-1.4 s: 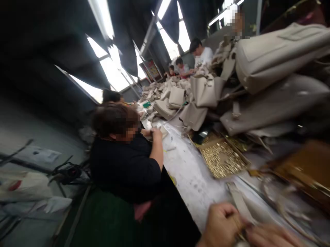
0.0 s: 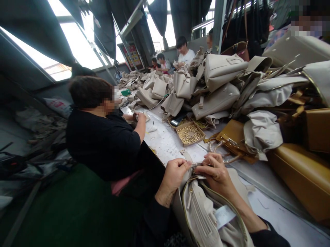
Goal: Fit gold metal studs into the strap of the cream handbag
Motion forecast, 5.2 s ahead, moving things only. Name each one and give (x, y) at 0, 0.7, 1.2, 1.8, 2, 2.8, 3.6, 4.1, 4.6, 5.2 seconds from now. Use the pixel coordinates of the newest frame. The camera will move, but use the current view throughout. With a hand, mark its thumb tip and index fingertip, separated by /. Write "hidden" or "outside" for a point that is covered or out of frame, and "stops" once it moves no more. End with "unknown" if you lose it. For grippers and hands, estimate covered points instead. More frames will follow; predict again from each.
cream handbag with strap: (211, 213) (207, 209) (205, 208) (203, 208) (201, 208) (199, 206) (192, 201) (171, 181) (166, 162) (166, 161)
left hand: (192, 162)/(189, 170) (189, 161)/(187, 169) (190, 159)/(187, 169) (189, 159)/(186, 169) (188, 160)/(186, 170) (184, 165)/(185, 165) (177, 164)/(176, 166) (163, 151)/(164, 149) (161, 140)/(161, 138) (162, 141)/(162, 140)
right hand: (201, 166)/(195, 172) (194, 167)/(190, 171) (194, 167)/(194, 169) (194, 166)/(196, 164) (194, 165)/(196, 163) (191, 162)/(190, 162) (182, 159)/(179, 161) (164, 143)/(164, 146) (161, 143)/(161, 141) (166, 140)/(161, 141)

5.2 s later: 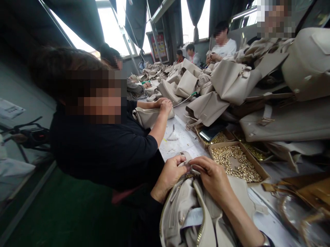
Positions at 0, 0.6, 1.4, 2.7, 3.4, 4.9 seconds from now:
cream handbag with strap: (199, 214) (198, 212) outside outside (218, 246) (197, 204)
left hand: (192, 169)/(190, 165) (193, 168)/(193, 165) (204, 184)/(211, 179) (214, 180)/(208, 175) unknown
right hand: (198, 167)/(189, 166) (198, 165)/(196, 164) (209, 184)/(215, 180) (214, 189)/(213, 179) (214, 195)/(215, 185) (205, 189)/(200, 180)

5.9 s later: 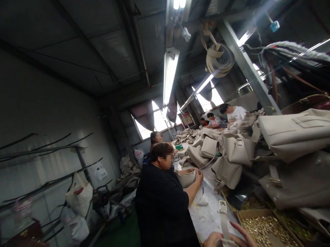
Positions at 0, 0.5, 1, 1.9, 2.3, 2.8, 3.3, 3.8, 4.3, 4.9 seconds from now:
small gold metal stud: hidden hidden hidden hidden hidden hidden hidden (280, 246) outside outside

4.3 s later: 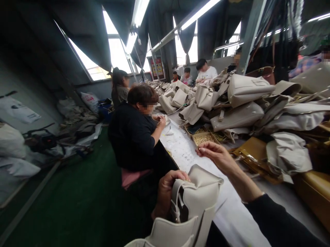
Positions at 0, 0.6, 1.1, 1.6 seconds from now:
cream handbag with strap: (188, 211) (195, 220) (197, 223) (198, 226)
small gold metal stud: (198, 148) (197, 180) (196, 185) hidden
left hand: (188, 187)/(183, 184) (195, 186)/(192, 185) (197, 191)/(194, 190) (193, 190)/(189, 188)
right hand: (201, 148)/(198, 149) (197, 178)/(198, 182) (196, 184)/(196, 187) (198, 187)/(199, 191)

